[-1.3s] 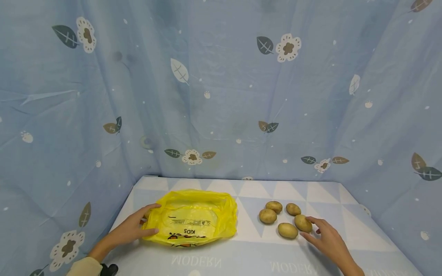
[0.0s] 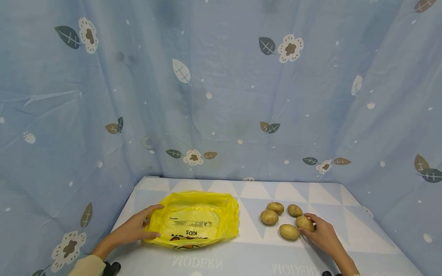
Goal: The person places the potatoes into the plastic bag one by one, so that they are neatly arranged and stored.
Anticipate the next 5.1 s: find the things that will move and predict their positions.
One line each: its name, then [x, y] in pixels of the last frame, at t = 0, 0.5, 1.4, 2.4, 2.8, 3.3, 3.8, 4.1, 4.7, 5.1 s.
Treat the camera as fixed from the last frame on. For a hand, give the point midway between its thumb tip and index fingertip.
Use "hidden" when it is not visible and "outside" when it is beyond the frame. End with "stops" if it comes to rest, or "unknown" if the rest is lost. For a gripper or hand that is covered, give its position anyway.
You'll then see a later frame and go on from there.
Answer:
yellow-brown potato: [305, 224] [308, 223] [300, 215] [278, 209] [269, 206] [255, 203] [240, 202] [233, 202] [218, 205] [211, 206]
right hand: [299, 224] [302, 223] [295, 216] [275, 208] [264, 206] [249, 203] [234, 202] [227, 203] [213, 206] [204, 207]

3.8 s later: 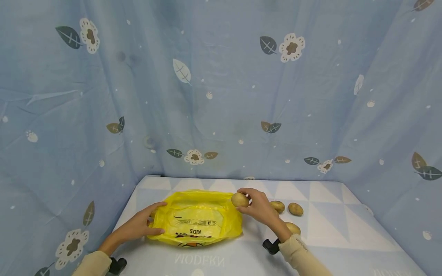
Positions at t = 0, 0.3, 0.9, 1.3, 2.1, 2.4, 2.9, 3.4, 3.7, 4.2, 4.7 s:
yellow-brown potato: [240, 201] [233, 201] [218, 203] [211, 204] [196, 205] [193, 205] [187, 205] [187, 204] [188, 203] [185, 206] [183, 208]
right hand: [234, 201] [227, 202] [213, 204] [205, 206] [191, 207] [188, 206] [182, 208] [182, 206] [183, 205] [180, 208] [178, 210]

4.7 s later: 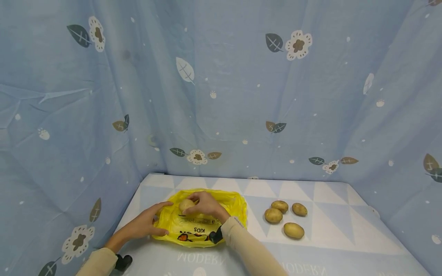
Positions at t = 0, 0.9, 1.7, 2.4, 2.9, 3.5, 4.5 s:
right hand: [182, 208] [181, 209] [199, 199] [235, 192] [261, 199] [284, 213] [294, 226]

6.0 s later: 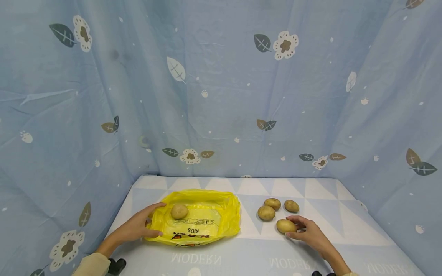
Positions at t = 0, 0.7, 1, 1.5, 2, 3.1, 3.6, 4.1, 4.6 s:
yellow-brown potato: [286, 226] [288, 226] [288, 227] [285, 223] [283, 219] [271, 211] [264, 208] [257, 205] [249, 203]
right hand: [284, 227] [285, 227] [284, 228] [282, 223] [279, 219] [266, 210] [260, 208] [253, 207] [245, 204]

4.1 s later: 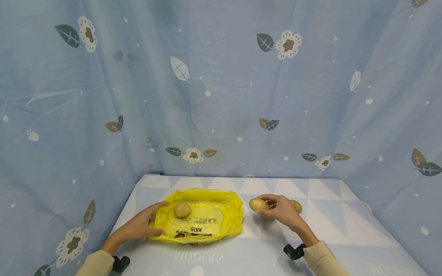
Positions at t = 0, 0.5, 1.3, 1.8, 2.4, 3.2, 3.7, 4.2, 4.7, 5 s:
yellow-brown potato: [259, 205] [252, 203] [235, 200] [227, 196] [216, 200] [207, 202] [202, 205] [201, 206] stops
right hand: [255, 206] [247, 204] [231, 201] [222, 198] [212, 201] [203, 204] [198, 206] [197, 208] stops

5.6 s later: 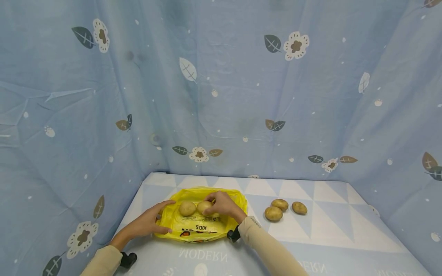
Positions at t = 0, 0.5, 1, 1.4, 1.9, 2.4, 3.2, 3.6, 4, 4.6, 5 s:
right hand: [201, 209] [204, 205] [222, 199] [242, 201] [264, 207] [275, 211] [273, 215] [271, 216] [270, 217] [267, 214] [261, 212]

